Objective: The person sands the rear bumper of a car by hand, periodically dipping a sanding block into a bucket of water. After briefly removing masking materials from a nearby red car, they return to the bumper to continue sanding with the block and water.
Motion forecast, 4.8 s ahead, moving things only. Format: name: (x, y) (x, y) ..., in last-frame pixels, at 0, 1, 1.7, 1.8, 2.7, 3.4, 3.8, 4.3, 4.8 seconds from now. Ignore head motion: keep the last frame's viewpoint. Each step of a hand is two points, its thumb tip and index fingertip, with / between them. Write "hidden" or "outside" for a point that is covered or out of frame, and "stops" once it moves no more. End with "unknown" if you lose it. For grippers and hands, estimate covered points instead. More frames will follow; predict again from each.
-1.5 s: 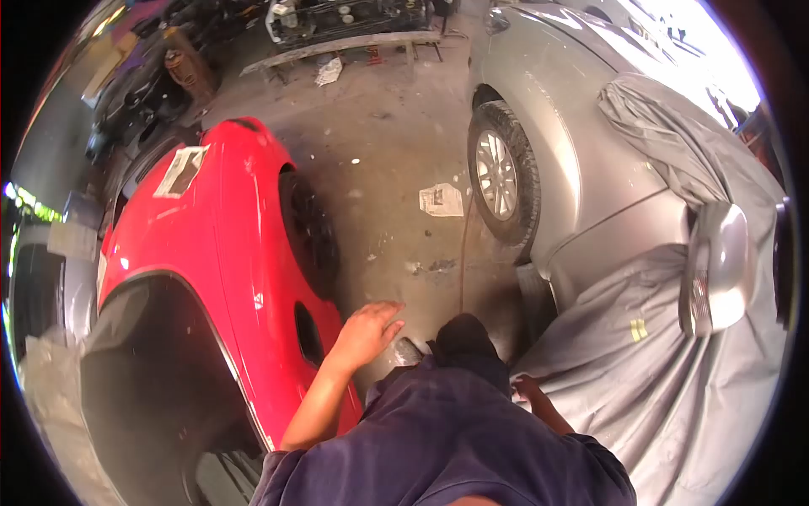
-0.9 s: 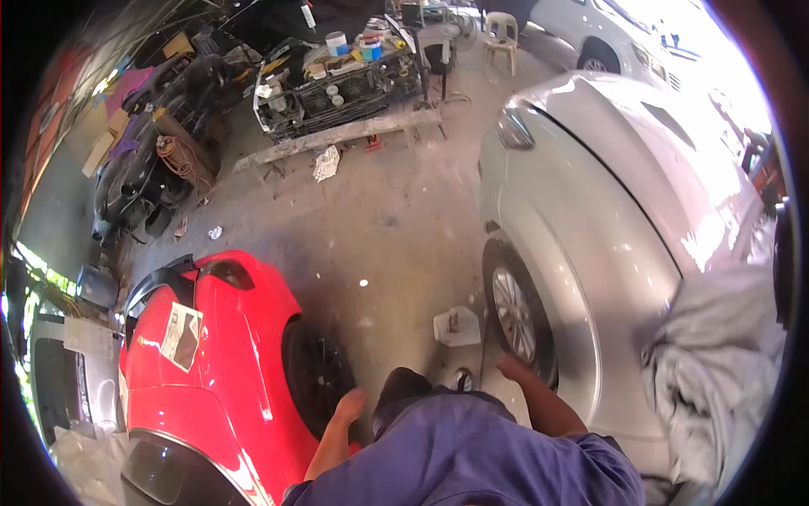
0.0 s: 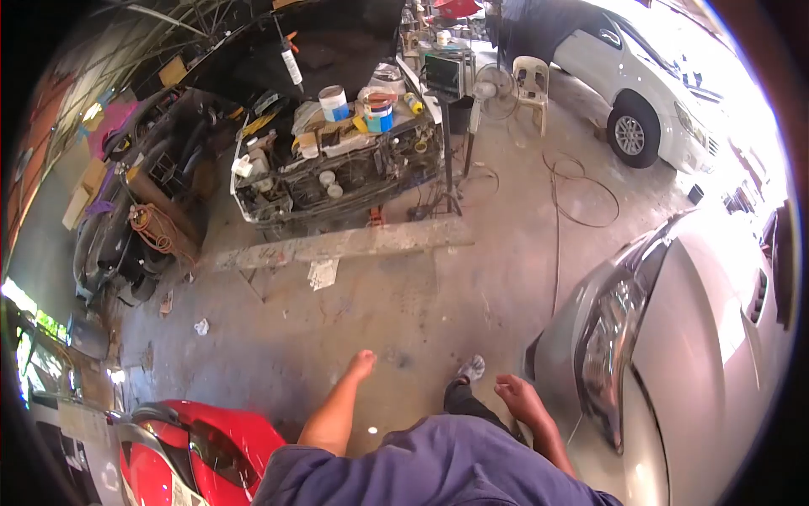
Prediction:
sandpaper sheet, dark with yellow backing: (330, 139) (330, 139) (328, 135) (329, 132) (362, 161) (291, 374) outside outside outside
left hand: (375, 354)/(374, 355) (348, 168)/(345, 171) (337, 142)/(337, 143) (336, 134)/(336, 136) (345, 179)/(344, 178) (296, 397)/(297, 396) outside outside outside
right hand: (497, 388)/(500, 379) (505, 301)/(510, 310) (463, 237)/(467, 247) (463, 237)/(468, 248) (378, 150)/(373, 161) (298, 353)/(277, 353) (335, 498)/outside outside outside

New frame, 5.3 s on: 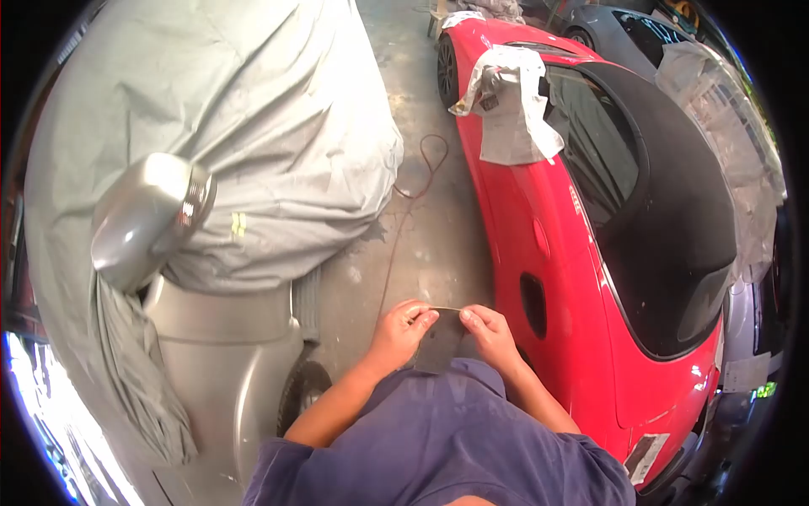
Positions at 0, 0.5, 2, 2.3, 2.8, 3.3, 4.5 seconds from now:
sandpaper sheet, dark with yellow backing: (444, 321) (442, 138) outside outside outside outside outside
left hand: (435, 313)/(430, 316) (431, 122)/(428, 127) outside outside outside outside outside
right hand: (461, 313)/(455, 322) (451, 134)/(449, 144) outside outside outside outside outside

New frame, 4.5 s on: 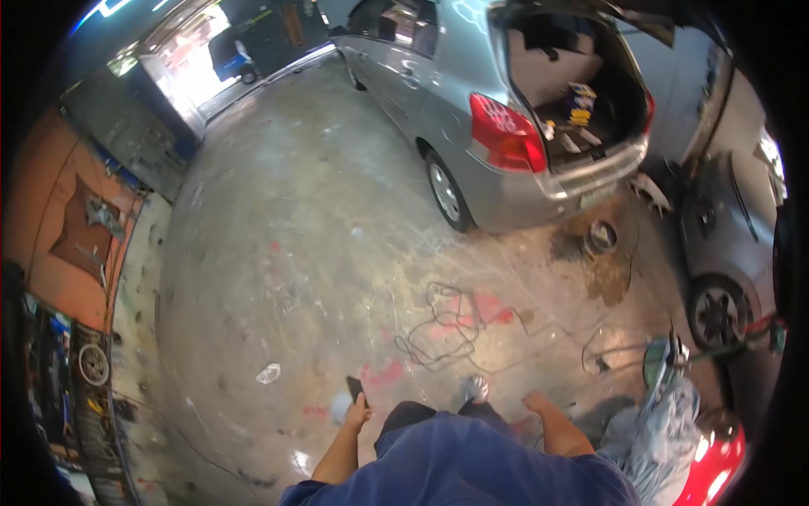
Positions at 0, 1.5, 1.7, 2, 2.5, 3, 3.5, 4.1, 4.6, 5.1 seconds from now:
sandpaper sheet, dark with yellow backing: (355, 388) (361, 342) (417, 297) (509, 300) (570, 247) (596, 221) (600, 223) (600, 235) stops
dark sanding block: hidden hidden hidden hidden hidden hidden hidden (598, 236) (613, 227) (613, 229)
left hand: (361, 392)/(368, 401) (366, 344)/(365, 360) (421, 307)/(416, 320) (510, 303)/(502, 297) (573, 253)/(564, 271) (598, 220)/(585, 233) (607, 225)/(601, 239) (604, 240)/(598, 236) (597, 239)/(600, 234) (600, 232)/(598, 230)
right hand: (524, 406)/(526, 404) (534, 364)/(536, 370) (527, 455)/(526, 464) (553, 424)/(554, 426) (608, 297)/(608, 302) (634, 257)/(634, 265) (631, 259)/(631, 265) (602, 243)/(601, 237) (612, 229)/(614, 230) (614, 228)/(614, 234)

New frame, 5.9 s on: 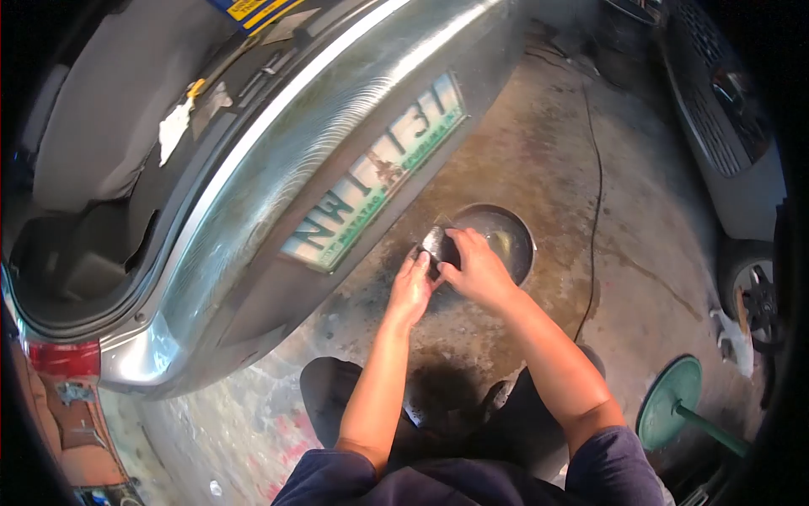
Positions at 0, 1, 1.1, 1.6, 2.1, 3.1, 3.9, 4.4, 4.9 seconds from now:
sandpaper sheet, dark with yellow backing: (437, 248) (463, 251) (466, 252) (452, 126) hidden hidden hidden hidden hidden
dark sanding block: (449, 252) hidden hidden (470, 255) stops
left hand: (423, 250)/(431, 247) (440, 239)/(455, 236) (437, 239)/(450, 236) (206, 327)/(177, 273) (200, 325)/(176, 270) unknown
right hand: (446, 267)/(452, 232) (471, 234)/(463, 229) (475, 240)/(456, 235) (444, 154)/(459, 94) (310, 115)/(331, 58) (259, 209)/(259, 145) (275, 180)/(302, 116) (243, 222)/(261, 157) (237, 260)/(246, 198)

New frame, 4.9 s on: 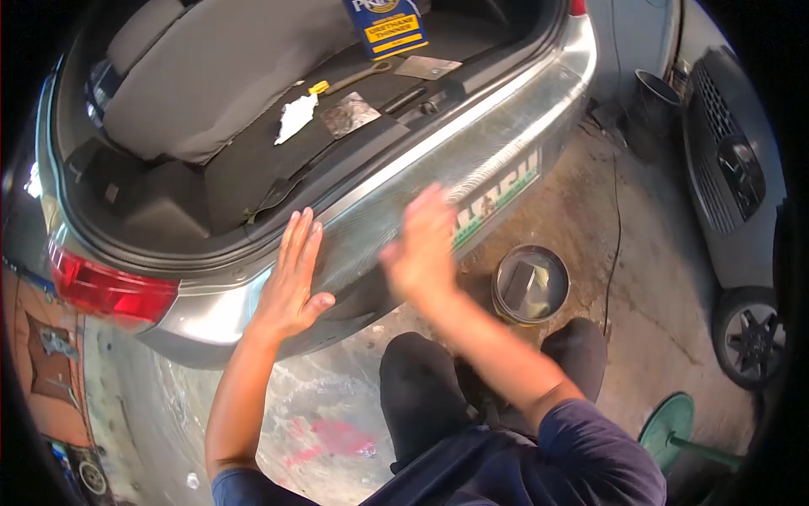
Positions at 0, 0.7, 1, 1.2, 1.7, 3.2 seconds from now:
sandpaper sheet, dark with yellow backing: hidden hidden hidden hidden (401, 214) (313, 286)
left hand: (334, 301)/(316, 220) (201, 281)/(248, 280) (205, 274)/(252, 277) (218, 274)/(260, 281) (231, 274)/(266, 285) (323, 299)/(302, 248)
right hand: (390, 239)/(419, 194) (370, 316)/(322, 283) (330, 333)/(290, 299) (381, 292)/(336, 261) (412, 251)/(376, 213) (344, 282)/(314, 257)

